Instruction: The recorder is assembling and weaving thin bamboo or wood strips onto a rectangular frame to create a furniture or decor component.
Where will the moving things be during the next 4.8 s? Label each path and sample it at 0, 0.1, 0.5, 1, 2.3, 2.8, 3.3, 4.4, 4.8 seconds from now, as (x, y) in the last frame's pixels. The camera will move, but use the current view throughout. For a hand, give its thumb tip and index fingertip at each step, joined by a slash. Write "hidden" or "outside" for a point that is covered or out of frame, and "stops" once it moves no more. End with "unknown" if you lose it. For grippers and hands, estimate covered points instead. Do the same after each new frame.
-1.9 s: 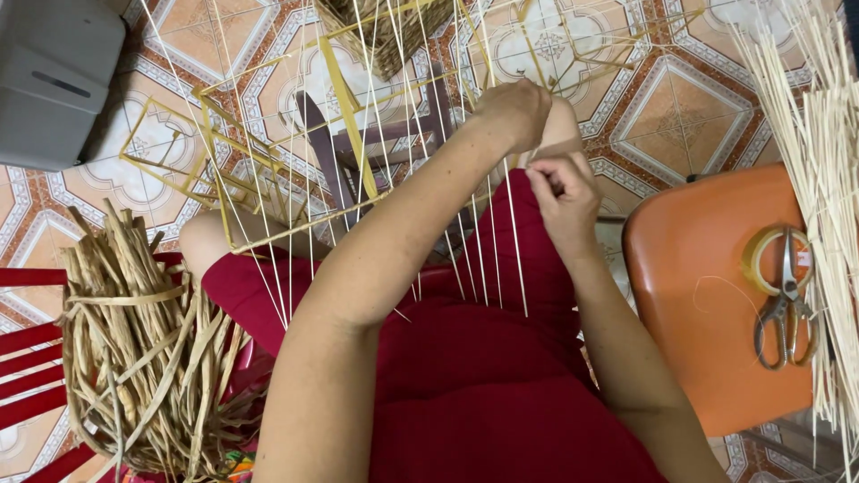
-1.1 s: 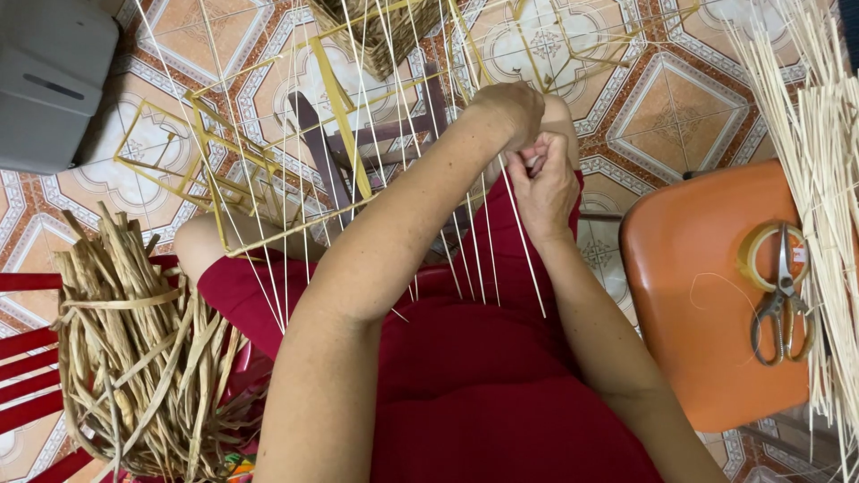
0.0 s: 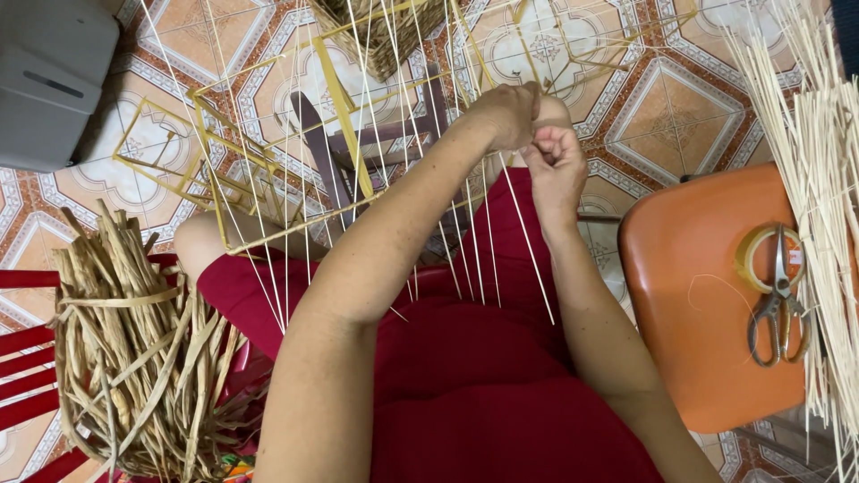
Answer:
yellow wire frame with attached strips: (352, 118) (353, 117) (352, 116) (351, 115) (345, 113) (337, 117) (326, 127) (316, 104) (371, 41)
left hand: (525, 142)/(528, 109) (526, 143)/(528, 110) (522, 155)/(524, 110) (523, 148)/(522, 116) (510, 138)/(524, 128) (506, 146)/(520, 125) (467, 167)/(475, 148) (255, 216)/(250, 198) (249, 178)/(241, 158)
right hand: (527, 144)/(533, 135) (527, 145)/(536, 135) (534, 154)/(539, 144) (530, 152)/(529, 145) (547, 132)/(546, 133) (539, 142)/(537, 144) (534, 140)/(522, 144) (565, 128)/(565, 131) (566, 104)/(558, 105)

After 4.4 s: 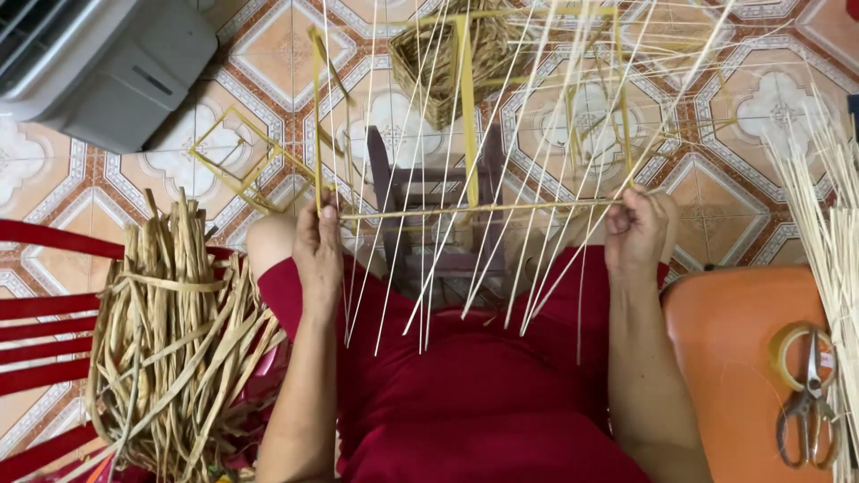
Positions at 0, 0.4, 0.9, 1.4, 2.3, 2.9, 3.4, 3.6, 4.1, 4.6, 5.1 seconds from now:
yellow wire frame with attached strips: (470, 121) (498, 91) (639, 3) (706, 16) (664, 66) stops
bare yellow wire frame: (252, 164) (252, 164) (252, 164) (252, 164) (252, 164) (258, 183) (252, 137) (261, 79) (394, 80) (440, 139) (457, 198)
left hand: (331, 209)/(327, 193) (338, 175)/(331, 156) (401, 201)/(403, 192) (444, 220)/(447, 209) (443, 205)/(443, 196) (285, 223)/(267, 236) (289, 166)/(293, 159) (280, 128)/(291, 123) (331, 168)/(330, 169) (358, 222)/(365, 214) (377, 251)/(400, 238)
right hand: (625, 193)/(624, 195) (628, 173)/(620, 172) (721, 93)/(722, 92) (715, 96)/(718, 98) (625, 86)/(626, 80) (472, 178)/(461, 166) (491, 179)/(484, 170) (505, 177)/(500, 165) (587, 135)/(585, 113) (618, 169)/(623, 138) (567, 221)/(559, 211)

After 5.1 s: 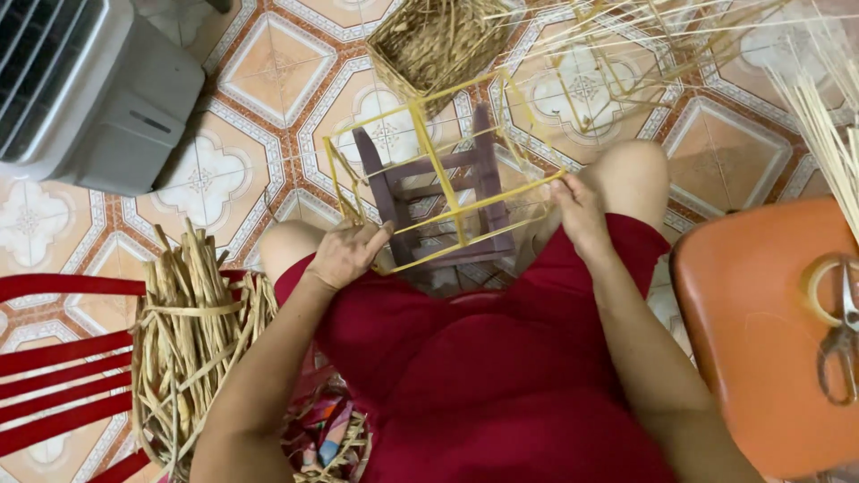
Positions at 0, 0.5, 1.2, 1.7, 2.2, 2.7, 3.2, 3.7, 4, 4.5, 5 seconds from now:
bare yellow wire frame: (440, 174) (432, 169) (422, 171) (419, 161) (418, 163) (423, 165) (426, 180) stops
handful of thin pale bamboo strips: hidden hidden hidden hidden (851, 233) (770, 202) (688, 171) (574, 135) (551, 123) (482, 120) (469, 118)
left hand: (369, 239)/(389, 223) (393, 254)/(399, 239) (392, 250)/(395, 240) (393, 245)/(391, 240) (387, 245)/(385, 236) (391, 248)/(390, 219) (463, 242)/(469, 225) (507, 230)/(525, 228) (503, 244)/(514, 237) (477, 214)/(494, 211) (432, 189)/(444, 183)
right hand: (557, 182)/(549, 173) (531, 218)/(554, 181) (856, 316)/outside (828, 306)/(842, 311) (846, 292)/(836, 290) (764, 247)/(742, 245) (673, 188)/(659, 187) (561, 162)/(550, 160) (535, 159)/(524, 158) (491, 165)/(475, 162) (484, 176)/(470, 178)

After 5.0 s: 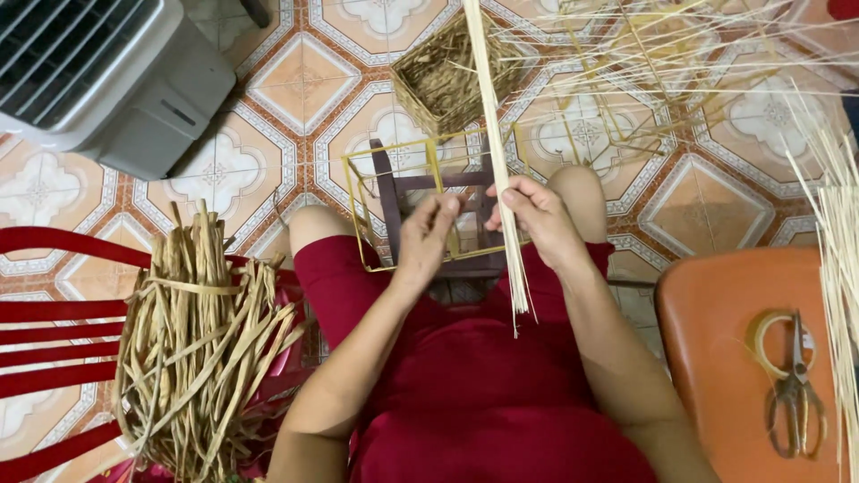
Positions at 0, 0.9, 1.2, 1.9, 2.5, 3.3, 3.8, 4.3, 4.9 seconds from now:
handful of thin pale bamboo strips: (494, 141) (441, 153) (431, 152) (319, 106) (410, 180) (407, 195) (391, 209) (393, 208) (398, 204)
left hand: (453, 203)/(464, 199) (455, 178)/(435, 148) (467, 206)/(454, 176) (316, 82)/(323, 73) (417, 207)/(417, 206) (409, 228)/(410, 229) (394, 227)/(398, 227) (396, 223)/(401, 222) (399, 215)/(406, 215)
right hand: (503, 195)/(489, 197) (473, 250)/(459, 265) (477, 239)/(470, 251) (484, 242)/(473, 232) (453, 179)/(443, 171) (436, 198)/(429, 191) (422, 199)/(414, 197) (427, 196)/(419, 194) (432, 187)/(423, 186)

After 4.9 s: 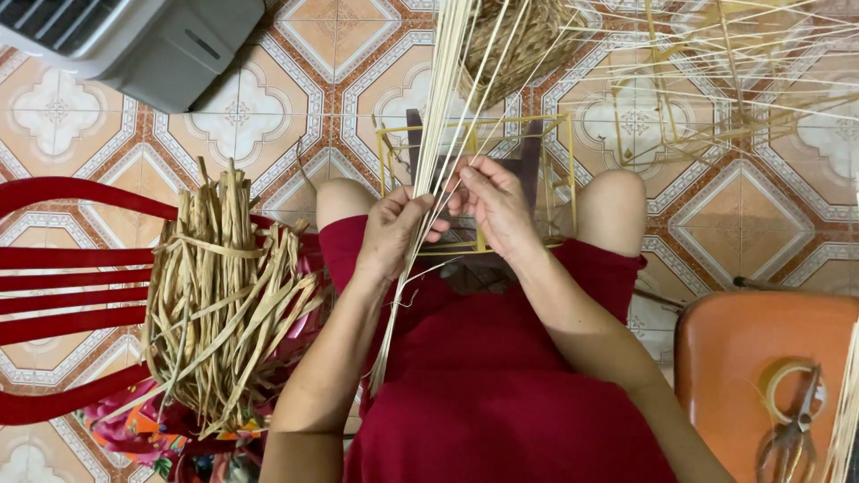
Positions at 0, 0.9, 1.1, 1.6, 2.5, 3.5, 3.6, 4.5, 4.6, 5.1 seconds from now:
left hand: (425, 197)/(433, 197) (426, 196)/(429, 200) (433, 201)/(436, 204) (431, 199)/(433, 200) (432, 196)/(436, 197) (444, 204)/(442, 205) (442, 204)/(440, 205) (431, 206)/(430, 205) stops

